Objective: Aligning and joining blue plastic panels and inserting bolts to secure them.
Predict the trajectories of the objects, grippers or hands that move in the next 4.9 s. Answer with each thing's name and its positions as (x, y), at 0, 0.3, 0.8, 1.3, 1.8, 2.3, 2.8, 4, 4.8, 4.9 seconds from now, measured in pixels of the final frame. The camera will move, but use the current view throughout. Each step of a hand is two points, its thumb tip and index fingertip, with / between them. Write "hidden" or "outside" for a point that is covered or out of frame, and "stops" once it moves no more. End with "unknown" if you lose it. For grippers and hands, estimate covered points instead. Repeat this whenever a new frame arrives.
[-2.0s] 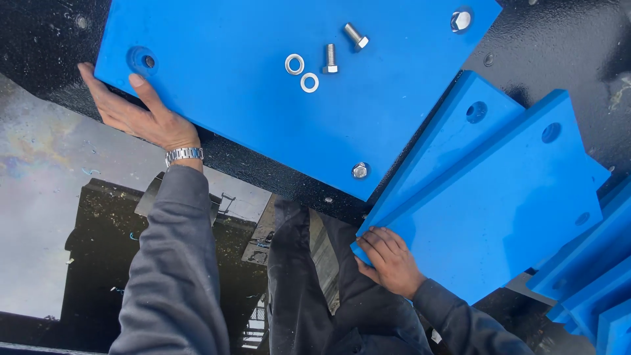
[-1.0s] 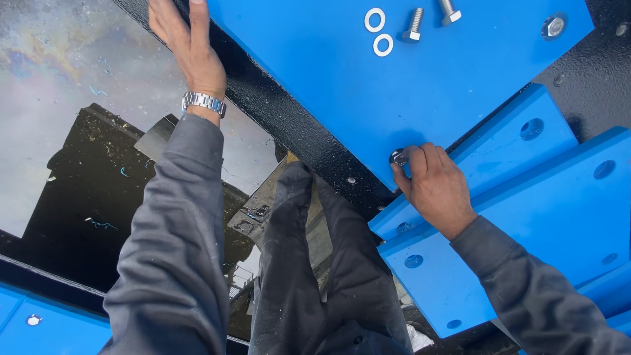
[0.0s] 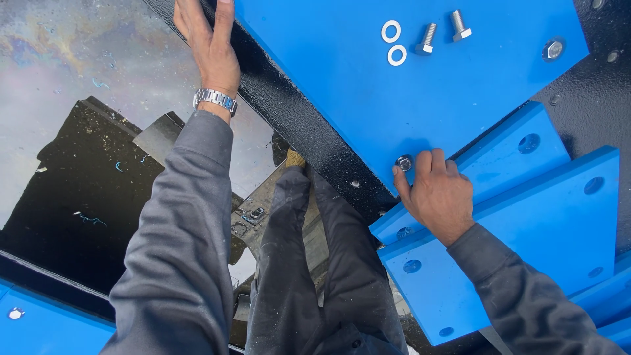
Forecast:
steel hex bolt: (427, 39) (427, 39) (427, 39) (427, 39) (415, 42) outside outside outside outside outside
flat steel washer: (396, 55) (396, 55) (381, 50) (337, 65) outside outside hidden hidden hidden hidden
left hand: (229, 7)/outside (230, 3)/outside (378, 74)/(379, 47) (330, 94)/(331, 71) (236, 6)/outside (185, 35)/(170, 14) (189, 54)/(168, 27) (226, 21)/outside stops
right hand: (397, 169)/(421, 173) (399, 167)/(418, 172) (391, 156)/(411, 164) (398, 61)/(423, 47) (392, 44)/(405, 33) outside outside outside outside outside

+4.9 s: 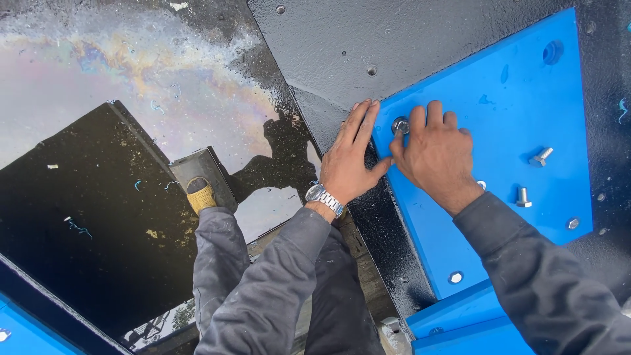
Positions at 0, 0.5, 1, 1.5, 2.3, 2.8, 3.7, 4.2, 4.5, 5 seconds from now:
steel hex bolt: (543, 156) (550, 158) (549, 87) (547, 57) (547, 57) (548, 57) (550, 52) (551, 50) (555, 50) (564, 49)
flat steel washer: (481, 184) (485, 188) (550, 48) hidden hidden hidden hidden hidden hidden hidden
left hand: (391, 162)/(376, 102) (467, 230)/(485, 202) (555, 119)/(567, 75) (498, 137)/(509, 102) (498, 137)/(507, 107) (496, 137)/(504, 109) (494, 136)/(502, 110) (493, 134)/(500, 109) stops
right hand: (396, 126)/(419, 134) (548, 155)/(568, 159) (566, 95)/(584, 85) (570, 60)/(573, 45) (559, 58)/(573, 56) (549, 56)/(570, 67) (552, 56)/(569, 59) (553, 52)/(572, 62) (555, 50)/(572, 62) (567, 48)/(589, 45)

